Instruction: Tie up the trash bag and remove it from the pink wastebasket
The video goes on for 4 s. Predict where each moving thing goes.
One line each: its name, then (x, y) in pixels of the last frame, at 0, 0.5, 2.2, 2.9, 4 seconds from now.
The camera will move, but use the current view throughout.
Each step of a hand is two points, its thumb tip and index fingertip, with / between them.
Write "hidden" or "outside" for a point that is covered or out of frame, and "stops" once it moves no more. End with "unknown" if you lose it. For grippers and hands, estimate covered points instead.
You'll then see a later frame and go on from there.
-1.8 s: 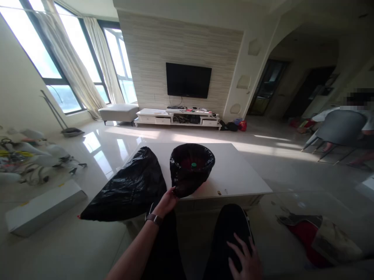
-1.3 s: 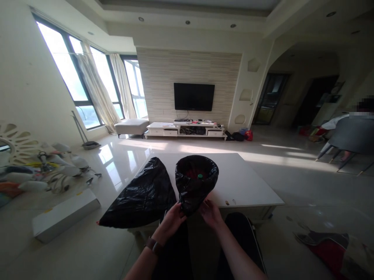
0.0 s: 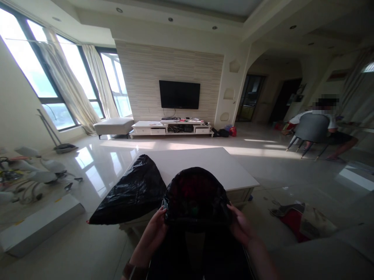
pink plastic wastebasket: (196, 204) (197, 194) stops
black trash bag with red drawstring: (196, 201) (198, 203) (192, 216) (195, 220) (208, 238)
left hand: (168, 210)/(166, 206) (156, 213)/(153, 208) (160, 230)/(158, 221) (150, 232)/(149, 228) (144, 250)/(148, 246)
right hand: (225, 206)/(224, 204) (244, 203)/(243, 200) (229, 239)/(231, 244) (250, 223)/(239, 212) unknown

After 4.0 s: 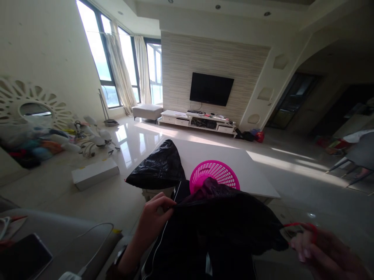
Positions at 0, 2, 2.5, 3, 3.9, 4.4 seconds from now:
black trash bag with red drawstring: (225, 218) (222, 219) (216, 231) (235, 235) (238, 237) (223, 233)
left hand: (172, 208)/(175, 206) (171, 222)/(165, 225) (139, 273)/(143, 277) (178, 244)/(185, 247) (187, 245)/(195, 215) (151, 248)/(156, 200)

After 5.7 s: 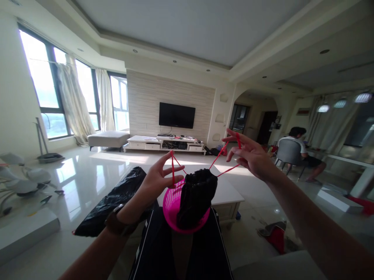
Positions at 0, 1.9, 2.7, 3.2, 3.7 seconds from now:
pink plastic wastebasket: (181, 207) (186, 209) (190, 201) (190, 195) hidden
black trash bag with red drawstring: (196, 198) (234, 174) (210, 179) (216, 186) (216, 186)
left hand: (184, 177)/(173, 152) (175, 199)/(173, 201) (179, 194)/(176, 195) (179, 192)/(176, 192) unknown
right hand: (230, 151)/(223, 130) (241, 129)/(240, 130) (237, 189)/(241, 192) (246, 224)/(236, 214) (216, 230)/(208, 219)

